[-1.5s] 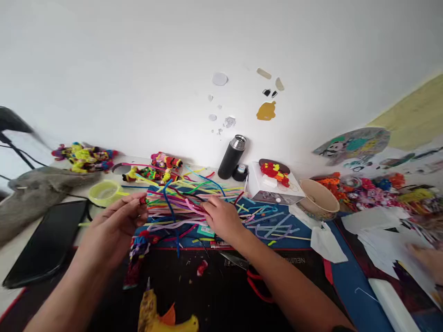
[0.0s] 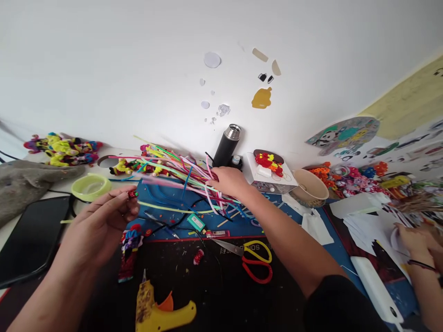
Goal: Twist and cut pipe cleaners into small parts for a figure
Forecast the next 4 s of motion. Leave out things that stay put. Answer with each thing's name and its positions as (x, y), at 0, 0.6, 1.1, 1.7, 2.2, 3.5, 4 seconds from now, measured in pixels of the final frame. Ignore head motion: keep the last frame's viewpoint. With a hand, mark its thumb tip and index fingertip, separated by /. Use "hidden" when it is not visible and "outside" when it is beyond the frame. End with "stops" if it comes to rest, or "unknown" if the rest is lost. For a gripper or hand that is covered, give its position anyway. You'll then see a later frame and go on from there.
bunch of colorful pipe cleaners: (181, 172) (185, 176) (178, 176) (180, 170) (183, 183) (181, 185) (178, 184)
small red pipe cleaner coil: (132, 194) (137, 195) (142, 197) (145, 198) (147, 199) (165, 205) (171, 211)
left hand: (133, 195)/(134, 187) (138, 195)/(139, 189) (147, 201)/(144, 191) (146, 200)/(147, 193) (147, 199)/(149, 194) (169, 206)/(167, 200) (179, 214)/(176, 205)
right hand: (206, 182)/(214, 180) (208, 187)/(210, 169) (201, 202)/(200, 179) (214, 176)/(207, 165) (221, 173)/(217, 171) (199, 196)/(198, 197) (196, 197)/(197, 197)

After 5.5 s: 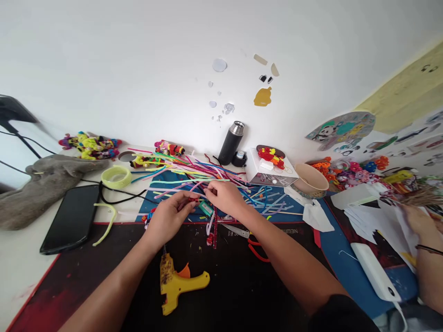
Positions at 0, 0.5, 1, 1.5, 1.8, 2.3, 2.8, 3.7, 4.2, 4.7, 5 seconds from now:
bunch of colorful pipe cleaners: (190, 169) (189, 170) (194, 171) (194, 171) (195, 171) (198, 174) stops
small red pipe cleaner coil: (195, 200) (189, 194) hidden hidden hidden (199, 201) (205, 209) (209, 212) (211, 216) (227, 235) (219, 242)
left hand: (200, 201)/(199, 198) (193, 198)/(192, 197) (186, 195)/(186, 194) (173, 187)/(175, 185) (182, 192)/(183, 189) (201, 203)/(196, 200) (210, 212)/(207, 207) (213, 211)/(208, 212) (216, 216)/(209, 217) (212, 241)/(206, 242) (205, 239)/(205, 236)
right hand: (206, 189)/(209, 195) (211, 183)/(218, 192) (236, 182)/(239, 190) (229, 181)/(230, 184) (228, 177)/(229, 180) (214, 198)/(212, 201) (207, 210)/(207, 212) (211, 210)/(211, 216) (211, 214)/(213, 219) (231, 235)/(231, 240) (222, 244)/(223, 246)

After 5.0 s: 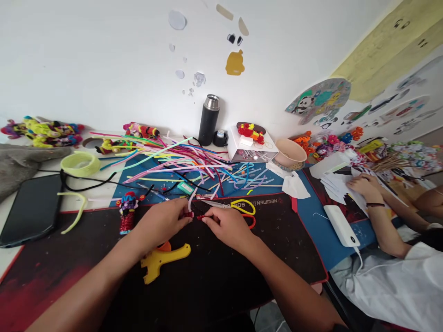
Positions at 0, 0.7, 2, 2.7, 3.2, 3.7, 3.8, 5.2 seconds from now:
small red pipe cleaner coil: (200, 218) (194, 215) (196, 206) (195, 197) stops
left hand: (187, 216)/(187, 214) (185, 195)/(181, 192) (199, 210)/(198, 209) (198, 200)/(193, 197) (198, 197)/(193, 198) (195, 193)/(190, 196) (195, 193)/(190, 196) (194, 196)/(195, 195)
right hand: (203, 219)/(205, 221) (199, 213)/(195, 211) (198, 208)/(196, 206) (194, 202)/(194, 196) (193, 199)/(189, 196) (192, 195)/(185, 195) (192, 196)/(186, 196) (196, 196)/(192, 201)

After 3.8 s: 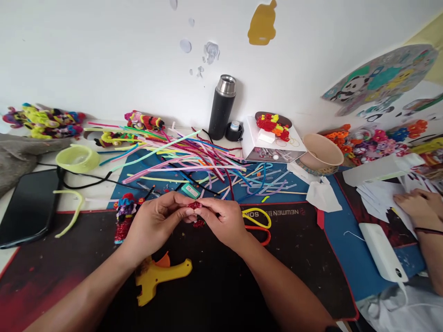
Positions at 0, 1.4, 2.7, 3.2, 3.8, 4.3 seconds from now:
small red pipe cleaner coil: (195, 205) (195, 206) (199, 211) (198, 210) (198, 220) (201, 236)
left hand: (198, 208)/(193, 207) (197, 209)/(200, 205) (204, 215)/(194, 215) (204, 216)/(204, 205) (199, 229)/(201, 213) (189, 213)/(195, 216)
right hand: (195, 207)/(188, 205) (200, 208)/(196, 212) (198, 211)/(200, 216) (203, 207)/(206, 214) (199, 219)/(202, 224) (206, 236)/(207, 238)

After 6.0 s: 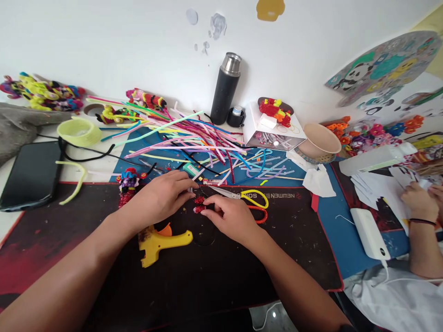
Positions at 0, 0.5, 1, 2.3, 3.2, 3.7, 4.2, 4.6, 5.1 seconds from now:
small red pipe cleaner coil: (199, 209) (200, 209) (200, 209) (200, 210) (202, 197) (204, 194) (205, 192) stops
left hand: (194, 190)/(198, 190) (195, 199)/(198, 199) (196, 199)/(200, 202) (192, 185)/(194, 183) (205, 194)/(198, 209) (207, 189)/(202, 205) (205, 188)/(208, 202) (210, 192)/(208, 199) (208, 186)/(208, 196)
right hand: (202, 211)/(203, 205) (209, 202)/(204, 199) (206, 201)/(203, 201) (203, 212)/(203, 207) (206, 199)/(205, 196) (209, 193)/(209, 191) (211, 191)/(211, 190) (212, 191)/(210, 189) (213, 189)/(213, 190)

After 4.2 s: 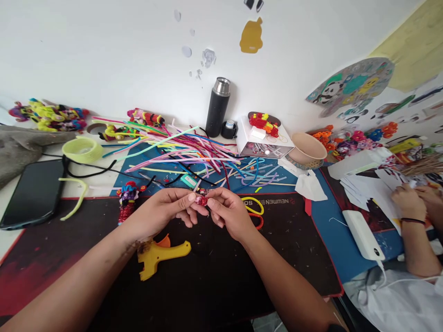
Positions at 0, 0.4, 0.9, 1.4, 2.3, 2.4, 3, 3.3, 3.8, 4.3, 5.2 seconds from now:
left hand: (201, 197)/(205, 210) (205, 200)/(204, 207) (204, 195)/(204, 204) (205, 200)/(201, 206) (209, 204)/(204, 206) (208, 202)/(203, 205) (209, 200)/(206, 205) (206, 206)/(206, 203) (207, 205)/(210, 206) (205, 207)/(209, 208) (207, 204)/(208, 202)
right hand: (207, 199)/(207, 199) (208, 199)/(206, 198) (209, 197)/(209, 199) (210, 201)/(210, 203) (211, 202)/(211, 204) (211, 200)/(212, 203) (205, 205)/(205, 199) (206, 206)/(205, 201) (205, 206)/(204, 206) (205, 208)/(205, 208) (206, 203)/(205, 205)

